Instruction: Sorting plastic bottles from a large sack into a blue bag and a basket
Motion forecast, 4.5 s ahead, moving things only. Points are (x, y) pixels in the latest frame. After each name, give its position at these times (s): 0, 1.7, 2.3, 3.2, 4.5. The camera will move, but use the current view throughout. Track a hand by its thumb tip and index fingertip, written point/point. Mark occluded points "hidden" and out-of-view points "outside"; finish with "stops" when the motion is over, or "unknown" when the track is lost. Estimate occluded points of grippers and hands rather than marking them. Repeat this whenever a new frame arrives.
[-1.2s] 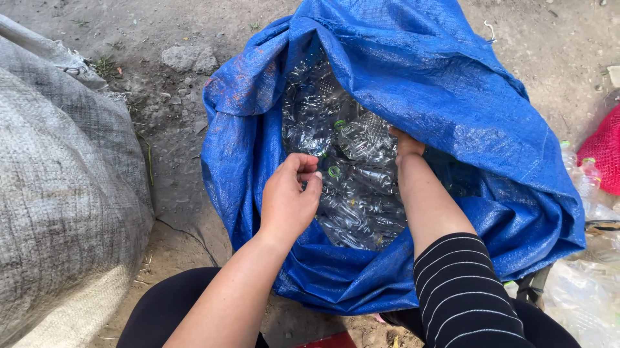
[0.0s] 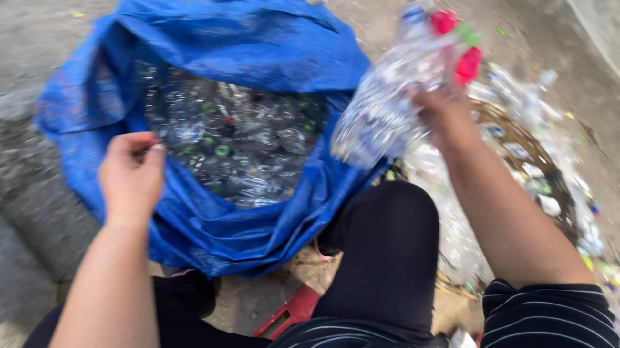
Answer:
left hand: (156, 149)/(150, 139) (195, 145)/(186, 138) (282, 238)/(272, 204) (268, 224)/(270, 228) (283, 225)/(264, 185)
right hand: (415, 99)/(429, 68) (485, 149)/(485, 146) (322, 149)/(324, 132) (311, 121)/(325, 117) (309, 188)/(304, 175)

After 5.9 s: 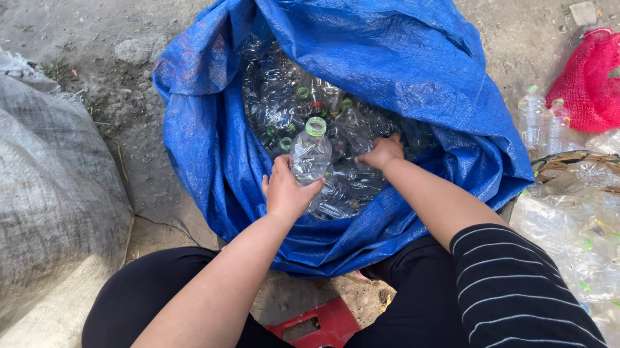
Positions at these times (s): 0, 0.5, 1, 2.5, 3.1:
clear bottle with green neck ring: (311, 157) (304, 142) (280, 134) (301, 147) (551, 320)
bunch of clear plastic bottles: (358, 133) (366, 136) (619, 169) (560, 299) outside
left hand: (322, 182)/(292, 160) (317, 171)/(285, 149) (296, 157)/(260, 140) (320, 173)/(290, 144) outside/(555, 298)
right hand: (358, 162)/(372, 149) (389, 159)/(399, 145) outside (549, 327)/(536, 320) (609, 339)/outside

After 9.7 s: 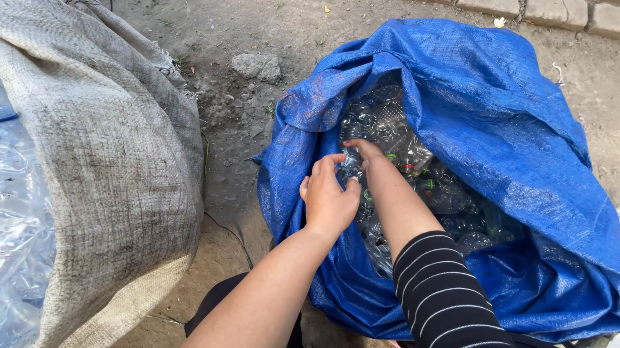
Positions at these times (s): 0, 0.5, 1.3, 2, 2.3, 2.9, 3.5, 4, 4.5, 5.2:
clear bottle with blue neck ring: (352, 164) (375, 169) (351, 178) (304, 123) (305, 118) (327, 145) (361, 236) (353, 228) stops
clear bottle with blue neck ring: hidden hidden hidden hidden hidden (373, 121) (350, 215) (345, 208) stops
left hand: (353, 184)/(343, 160) (355, 187)/(335, 168) (365, 201)/(328, 178) (335, 142)/(291, 134) (336, 136)/(294, 131) (340, 173)/(312, 156) (341, 257)/(342, 222) (334, 252)/(332, 216) (330, 249)/(328, 216) (329, 249)/(327, 216)
right hand: (344, 143)/(356, 147) (382, 178)/(388, 171) (345, 232)/(351, 200) (316, 166)/(321, 158) (335, 144)/(345, 141) (364, 131)/(373, 128) (358, 204)/(346, 196) (341, 155)/(351, 149) (343, 156)/(350, 151) (352, 146)/(365, 144)

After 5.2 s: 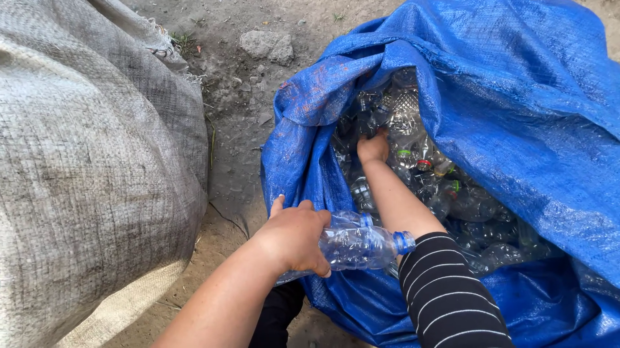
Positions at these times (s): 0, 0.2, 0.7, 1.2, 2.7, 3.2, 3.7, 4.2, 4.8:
clear bottle with blue neck ring: (349, 249) (348, 249) (350, 256) (340, 266) outside outside stops
crinkled clear bottle with blue neck ring: (369, 118) (364, 125) (361, 133) (393, 137) (493, 227) outside outside outside hidden
large white woven sack of bottles: (97, 169) (97, 169) (97, 169) (97, 169) (97, 169) (97, 169) (97, 169) (27, 203) outside
left hand: (323, 275)/(323, 232) (323, 275)/(323, 233) (325, 277)/(325, 233) (326, 281)/(326, 232) outside outside (1, 300)/outside (17, 290)/outside (4, 294)/outside
right hand: (361, 137)/(376, 134) (359, 144)/(373, 140) (357, 153)/(369, 145) (382, 155)/(399, 139) (530, 210)/(530, 182) (31, 308)/(24, 303) outside (205, 105)/(215, 101) (124, 120)/(135, 104)

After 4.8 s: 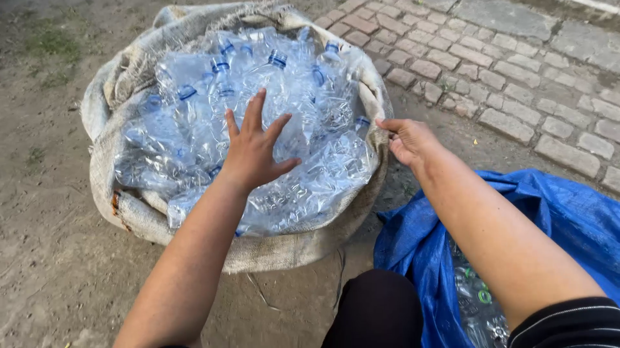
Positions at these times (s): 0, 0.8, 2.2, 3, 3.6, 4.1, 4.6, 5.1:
large white woven sack of bottles: (237, 137) (238, 138) (271, 123) (237, 132) (252, 130) (245, 138) (264, 153) (260, 167)
crushed clear bottle with blue neck ring: hidden hidden hidden (211, 307) (211, 307) (211, 307) (211, 307) (215, 319)
left hand: (296, 162)/(287, 115) (325, 211)/(302, 161) (164, 196)/(167, 182) outside (57, 174)/(59, 167) outside (220, 305)/(190, 303) (232, 335)/(202, 326)
right hand: (381, 124)/(388, 120) (339, 160)/(355, 164) (391, 103)/(389, 100) (416, 93)/(410, 87) (422, 133)/(425, 127) (339, 167)/(342, 159) (367, 201)/(366, 190) (386, 175)/(390, 169)

